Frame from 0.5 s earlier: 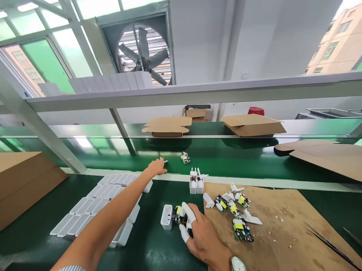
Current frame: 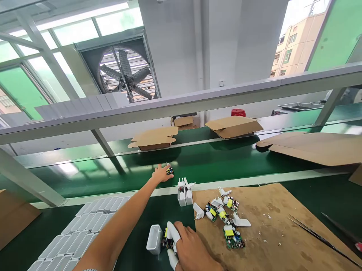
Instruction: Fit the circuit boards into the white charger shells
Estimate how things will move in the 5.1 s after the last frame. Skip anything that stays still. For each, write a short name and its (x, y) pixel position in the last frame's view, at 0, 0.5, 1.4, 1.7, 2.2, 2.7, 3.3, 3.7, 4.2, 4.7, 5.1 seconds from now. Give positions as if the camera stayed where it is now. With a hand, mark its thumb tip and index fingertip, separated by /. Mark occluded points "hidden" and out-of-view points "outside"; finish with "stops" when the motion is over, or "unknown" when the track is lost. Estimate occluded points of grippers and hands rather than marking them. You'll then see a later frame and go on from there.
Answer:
white charger shell: (154, 239) (154, 239) (154, 239) (154, 239) (157, 238) (161, 239) stops
circuit board with white plug cap: (168, 239) (166, 240) (168, 240) (170, 235) (173, 222) (167, 225) (162, 236) stops
left hand: (171, 173)/(168, 166) (165, 165)/(163, 163) (195, 193)/(198, 181) (158, 254)/(160, 211) (164, 243)/(161, 220) (162, 248)/(160, 223) (158, 244)/(160, 221) stops
right hand: (180, 258)/(177, 248) (174, 264)/(176, 249) (172, 251)/(167, 225) (178, 245)/(169, 223) (179, 228)/(177, 207) (176, 235)/(171, 214) (171, 244)/(163, 227) (172, 245)/(163, 228) (171, 245)/(162, 227) stops

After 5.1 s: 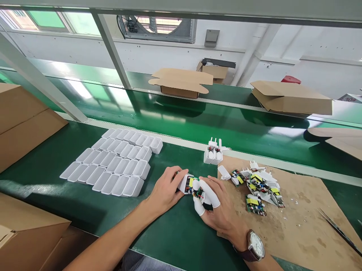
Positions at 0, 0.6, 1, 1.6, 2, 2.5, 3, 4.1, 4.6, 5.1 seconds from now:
circuit board with white plug cap: (193, 186) (193, 186) (193, 186) (193, 186) (191, 189) (184, 181) (180, 178) (179, 180) (189, 174) (190, 169)
left hand: (181, 184)/(188, 170) (182, 184)/(188, 170) (182, 183)/(188, 170) (182, 184)/(188, 171) (188, 190)/(192, 173) (188, 185)/(187, 168) (185, 183)/(178, 160) (180, 181)/(180, 163) (190, 191)/(184, 170) (184, 185)/(180, 166)
right hand: (201, 194)/(199, 179) (201, 194)/(198, 181) (202, 193)/(197, 180) (201, 194)/(198, 180) (196, 200)/(193, 183) (193, 192)/(187, 181) (191, 185)/(181, 179) (191, 187)/(185, 177) (196, 179)/(183, 176) (194, 181)/(187, 171)

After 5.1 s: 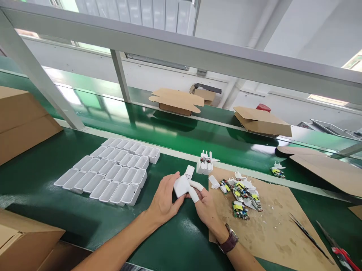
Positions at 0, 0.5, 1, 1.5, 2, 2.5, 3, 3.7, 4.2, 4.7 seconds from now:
white charger shell: (181, 186) (189, 163) (194, 165) stops
circuit board with white plug cap: (187, 176) (190, 157) (196, 158) stops
white charger shell: (154, 156) (154, 156) (166, 164) (179, 174) (179, 190) (179, 189) (176, 188) (177, 188) (178, 187) (181, 189)
circuit board with white plug cap: (278, 171) (278, 171) (278, 171) (278, 171) (252, 163) (227, 183) (192, 204) (188, 196) (195, 189) (195, 192)
left hand: (180, 192)/(179, 174) (189, 169)/(185, 153) (171, 156)/(171, 152) (179, 171)/(175, 176) (182, 198)/(176, 195) (179, 196)/(175, 196) (175, 195)/(178, 189) (177, 197)/(182, 175) (178, 196)/(181, 173) (179, 194)/(185, 174)
right hand: (190, 188)/(184, 178) (182, 201)/(182, 203) (183, 201)/(181, 202) (191, 196)/(188, 192) (244, 161)/(247, 162) (230, 189)/(225, 174) (207, 209)/(192, 191) (198, 201)/(188, 186) (201, 196)/(196, 180) (199, 201)/(194, 187)

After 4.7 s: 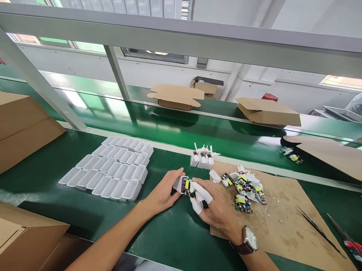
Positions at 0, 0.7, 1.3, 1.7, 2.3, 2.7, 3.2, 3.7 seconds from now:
white charger shell: (180, 184) (181, 185) (181, 185) (181, 185) (182, 186) (186, 189) stops
circuit board with white plug cap: (189, 187) (189, 185) (189, 184) (189, 184) (188, 184) (184, 191) (179, 184) (182, 182)
left hand: (179, 189)/(183, 169) (179, 190)/(183, 169) (178, 190)/(183, 169) (179, 190)/(183, 169) (180, 191)/(185, 170) (183, 199)/(187, 171) (182, 191)/(179, 165) (183, 193)/(186, 175)
right hand: (197, 195)/(191, 182) (197, 194)/(191, 180) (197, 194)/(192, 179) (196, 194)/(191, 178) (195, 194)/(191, 177) (199, 192)/(190, 181) (195, 191)/(191, 180) (192, 196)/(184, 185)

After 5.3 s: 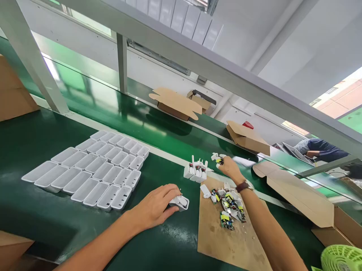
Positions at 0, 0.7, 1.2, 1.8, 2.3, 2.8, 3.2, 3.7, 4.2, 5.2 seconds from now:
white charger shell: (180, 202) (180, 204) (184, 200) (171, 187) (183, 169) stops
circuit board with white plug cap: (178, 199) (177, 200) (184, 190) (176, 181) (187, 162) stops
circuit board with white plug cap: hidden (227, 196) (227, 196) (227, 196) (227, 196) (227, 196) (228, 196) (230, 202) (178, 216) (183, 202)
white charger shell: (121, 197) (121, 197) (121, 197) (121, 197) (121, 197) (121, 197) (160, 205) (169, 192) stops
left hand: (173, 205)/(181, 196) (171, 203)/(179, 180) (182, 213)/(182, 183) (171, 191)/(170, 171) (183, 176)/(183, 157) (135, 195)/(127, 193) (158, 210)/(151, 213) (167, 196)/(164, 201) (168, 197)/(164, 198) (167, 201)/(173, 176)

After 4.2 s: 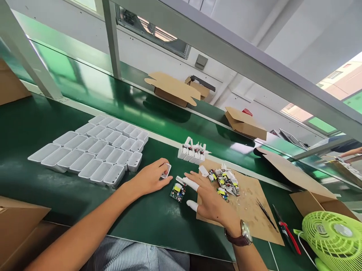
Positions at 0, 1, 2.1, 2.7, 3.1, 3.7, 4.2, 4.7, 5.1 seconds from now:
circuit board with white plug cap: (178, 192) (183, 181) (179, 179) (179, 179) (179, 179) (179, 180) (179, 179) (180, 179) (178, 183)
white charger shell: (165, 171) (167, 170) (172, 175) (173, 176) (174, 176) (174, 177) (174, 177) (174, 177) (177, 182)
left hand: (169, 175)/(165, 176) (168, 178)/(173, 156) (171, 176)/(180, 164) (173, 176)/(180, 165) (174, 176)/(181, 165) (173, 177)/(182, 165) (174, 177)/(182, 165) (174, 178)/(181, 165) (177, 184)/(185, 169)
right hand: (190, 197)/(182, 179) (193, 186)/(189, 169) (191, 187)/(193, 174) (189, 186)/(190, 173) (189, 186)/(189, 173) (189, 185)/(190, 172) (190, 186)/(190, 172) (188, 185)/(190, 172) (186, 188)/(186, 174)

